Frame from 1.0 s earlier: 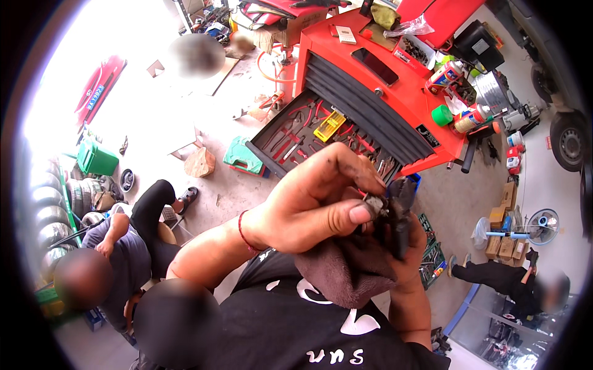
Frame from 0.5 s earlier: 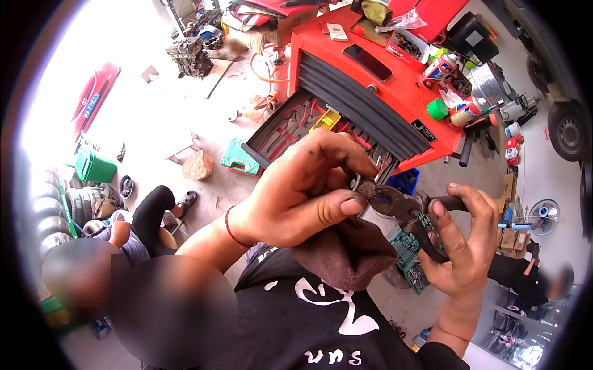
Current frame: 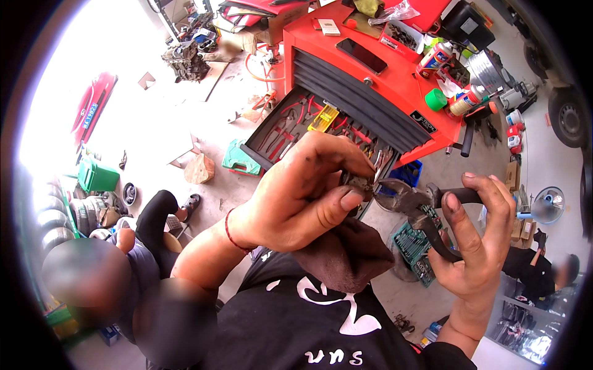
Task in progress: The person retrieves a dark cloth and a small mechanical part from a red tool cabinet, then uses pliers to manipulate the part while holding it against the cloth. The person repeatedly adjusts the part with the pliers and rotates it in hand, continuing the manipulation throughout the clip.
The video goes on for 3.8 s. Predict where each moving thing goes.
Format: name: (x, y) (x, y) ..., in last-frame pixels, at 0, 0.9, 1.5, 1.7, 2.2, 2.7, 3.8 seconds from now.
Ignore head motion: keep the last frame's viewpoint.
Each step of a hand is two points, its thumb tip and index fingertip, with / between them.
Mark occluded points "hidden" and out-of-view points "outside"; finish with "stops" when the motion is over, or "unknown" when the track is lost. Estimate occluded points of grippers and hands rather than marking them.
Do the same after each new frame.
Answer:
black-handled pliers: (417, 205) (406, 213) (396, 207) (393, 198) (389, 197) (391, 203) (403, 196)
small metal mechanical part: (359, 185) (354, 198) (347, 181) (347, 169) (349, 168) (345, 171) (325, 173)
dark brown cloth: (345, 256) (344, 260) (336, 251) (341, 245) (349, 258) (341, 269) (340, 256)
left hand: (359, 202)/(355, 159) (350, 218)/(355, 178) (345, 197)/(347, 161) (339, 167)/(351, 154) (335, 156)/(350, 152) (330, 149)/(358, 167) (318, 129)/(335, 188)
right hand: (451, 235)/(448, 191) (445, 247)/(430, 200) (422, 241)/(415, 196) (422, 244)/(416, 184) (393, 250)/(409, 186) (402, 248)/(410, 195) (403, 229)/(422, 162)

